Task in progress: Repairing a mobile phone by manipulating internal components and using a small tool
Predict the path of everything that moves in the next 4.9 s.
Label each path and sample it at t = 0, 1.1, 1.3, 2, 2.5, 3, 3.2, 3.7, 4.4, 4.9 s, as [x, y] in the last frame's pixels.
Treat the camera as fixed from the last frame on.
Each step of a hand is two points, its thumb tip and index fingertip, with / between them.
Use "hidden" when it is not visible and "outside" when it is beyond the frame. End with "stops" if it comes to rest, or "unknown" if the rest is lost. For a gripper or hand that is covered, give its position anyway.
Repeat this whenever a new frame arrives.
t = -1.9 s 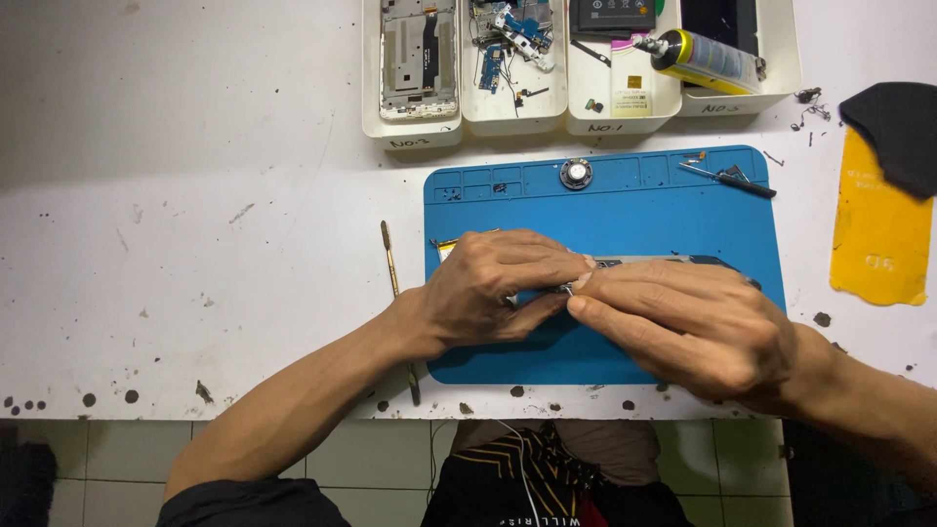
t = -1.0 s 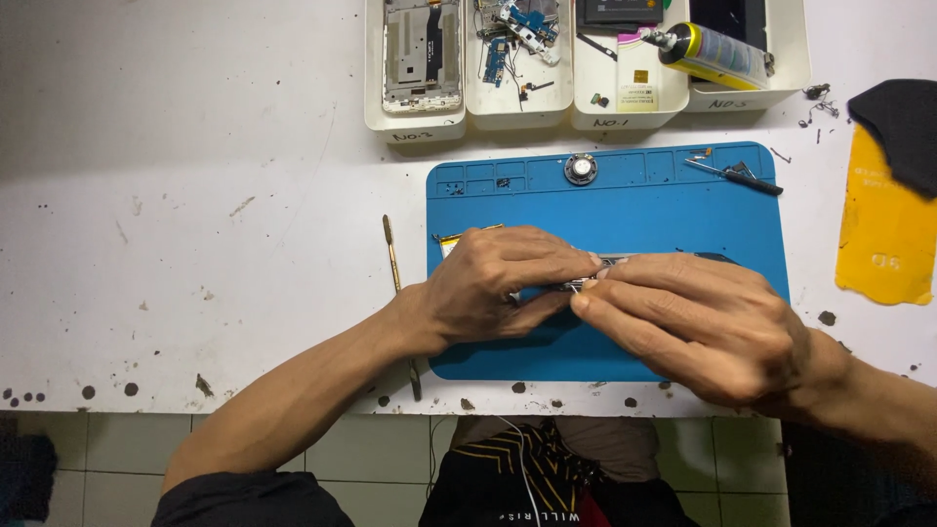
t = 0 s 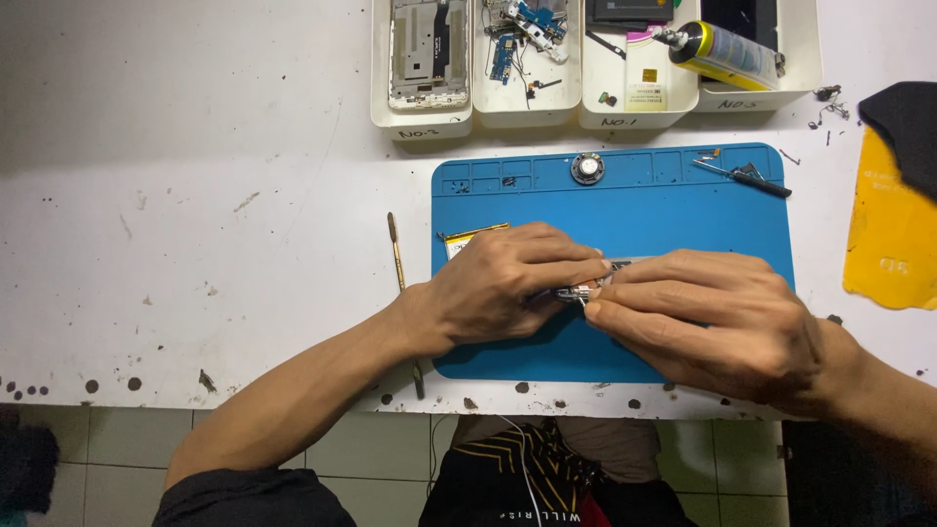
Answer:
opened smartphone: [609, 271] [602, 173] [609, 184] [555, 153] [549, 154] [543, 145] [550, 151] [548, 147] [549, 151] [561, 166]
metal SIM card tray: [583, 296] [619, 284] [633, 288] [623, 243] [622, 242] [630, 234] [624, 237] [622, 234] [619, 241] [598, 258]
left hand: [564, 287]/[606, 267] [574, 246]/[595, 240] [583, 251]/[601, 239] [565, 244]/[552, 173] [566, 242]/[549, 168] [558, 236]/[545, 163] [561, 241]/[551, 169] [561, 239]/[549, 162] [565, 241]/[549, 183] [577, 257]/[550, 174]
right hand: [601, 325]/[595, 310] [629, 245]/[596, 229] [629, 248]/[609, 224] [635, 249]/[618, 231] [626, 245]/[615, 236] [638, 237]/[626, 228] [632, 241]/[620, 231] [629, 241]/[619, 227] [622, 244]/[616, 235] [600, 268]/[596, 254]

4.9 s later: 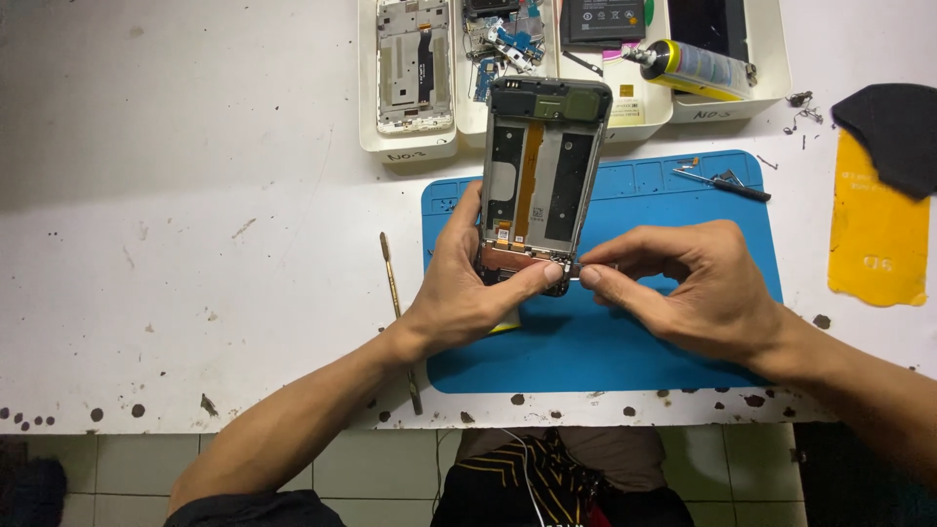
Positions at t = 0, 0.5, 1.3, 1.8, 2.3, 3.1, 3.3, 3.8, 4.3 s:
opened smartphone: [542, 184] [524, 181] [536, 186] [513, 172] [528, 184] [522, 181] [515, 176] stops
metal SIM card tray: [583, 271] [587, 265] [607, 273] [610, 245] [622, 242] [604, 265] [606, 253] [599, 250] [599, 251]
left hand: [561, 271]/[532, 192] [562, 267]/[516, 213] [560, 272]/[535, 187] [537, 259]/[526, 176] [526, 262]/[549, 201] [540, 263]/[541, 187] [543, 259]/[530, 185] stops
right hand: [586, 280]/[581, 267] [588, 271]/[587, 261] [596, 280]/[588, 262] [618, 248]/[593, 222] [620, 269]/[616, 230] [620, 265]/[616, 246] [622, 254]/[623, 226] [610, 255]/[625, 239] [610, 256]/[624, 242]

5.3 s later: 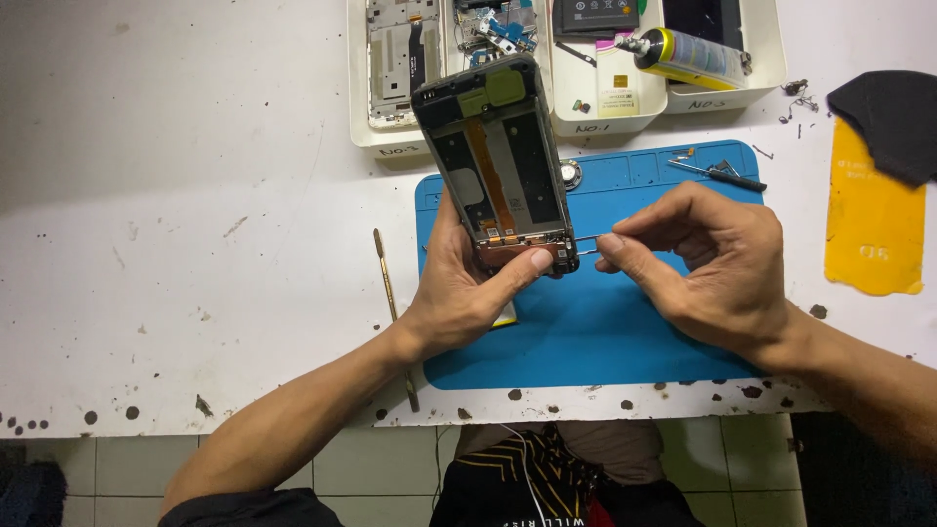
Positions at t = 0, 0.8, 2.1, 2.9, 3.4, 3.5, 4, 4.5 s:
opened smartphone: [498, 167] [496, 164] [498, 161] [497, 162] [517, 174] [514, 173] [524, 185] [535, 186]
metal SIM card tray: [593, 244] [591, 249] [638, 252] [588, 244] [590, 256] [590, 253] [590, 267] [592, 270]
left hand: [546, 256]/[513, 184] [548, 256]/[508, 183] [543, 251]/[505, 176] [542, 253]/[504, 174] [552, 261]/[521, 197] [552, 260]/[519, 194] [555, 268]/[521, 203] [557, 273]/[519, 191]
right hand: [599, 251]/[620, 237] [593, 261]/[611, 245] [611, 264]/[608, 252] [602, 252]/[591, 233] [598, 259]/[591, 248] [597, 256]/[593, 244] [596, 267]/[595, 262] [596, 267]/[592, 262]

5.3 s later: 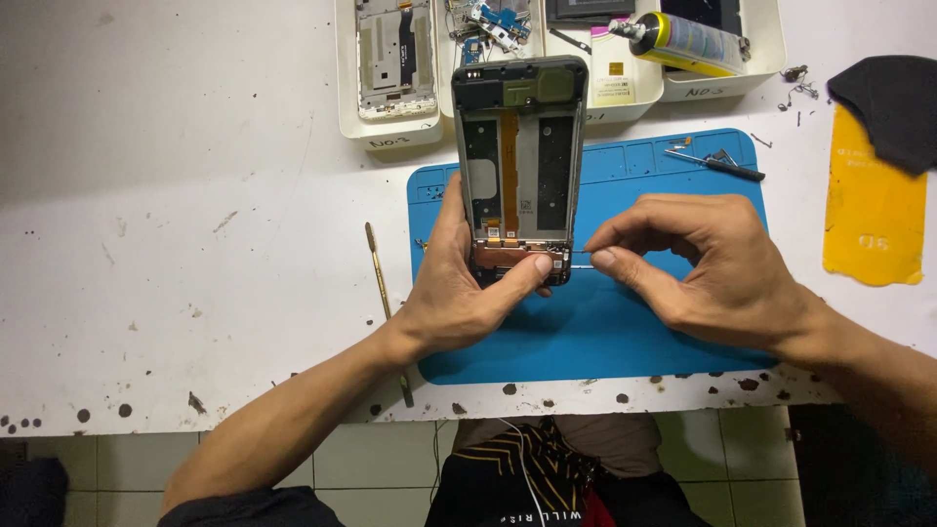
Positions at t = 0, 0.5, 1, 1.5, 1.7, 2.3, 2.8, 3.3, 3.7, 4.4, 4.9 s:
opened smartphone: [520, 171] [519, 178] [531, 204] [531, 211] [528, 211] [531, 214] [523, 203] [490, 190] [475, 183] [462, 156] [472, 154]
metal SIM card tray: [589, 259] [586, 274] [581, 292] [559, 306] [543, 305] [527, 307] [542, 300] [548, 283] [547, 280] [562, 236] [564, 229]
left hand: [551, 261]/[521, 191] [532, 255]/[532, 181] [524, 218]/[541, 220] [516, 219]/[526, 245] [511, 219]/[524, 245] [516, 224]/[538, 235] [514, 217]/[514, 228] [501, 209]/[505, 192] [493, 205]/[480, 194] [502, 220]/[454, 161] [521, 225]/[476, 182]
right hand: [592, 258]/[590, 253] [575, 310]/[573, 263] [570, 315]/[572, 279] [547, 340]/[548, 291] [528, 336]/[528, 296] [518, 332]/[513, 296] [527, 322]/[526, 290] [529, 304]/[530, 269] [525, 295]/[533, 267] [560, 259]/[547, 212] [570, 227]/[566, 224]

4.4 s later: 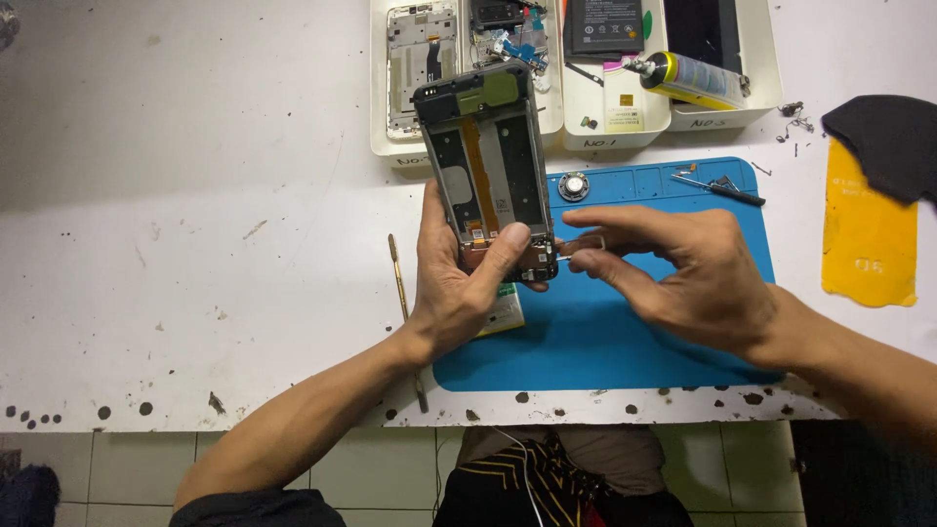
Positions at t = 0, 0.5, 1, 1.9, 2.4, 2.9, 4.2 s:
opened smartphone: [489, 174] [500, 172] [518, 182] [511, 174] [514, 181] [509, 166] [571, 281]
metal SIM card tray: [580, 249] [580, 244] [583, 259] [592, 252] [591, 257] [592, 243] [641, 284]
left hand: [525, 233]/[480, 178] [543, 237]/[501, 197] [549, 253]/[504, 195] [552, 264]/[494, 186] [551, 268]/[470, 177] [551, 258]/[501, 186] [580, 315]/[594, 238]
right hand: [577, 271]/[567, 227] [587, 242]/[582, 239] [588, 260]/[584, 259] [596, 257]/[584, 243] [588, 257]/[585, 256] [596, 245]/[585, 227] [637, 248]/[626, 236]

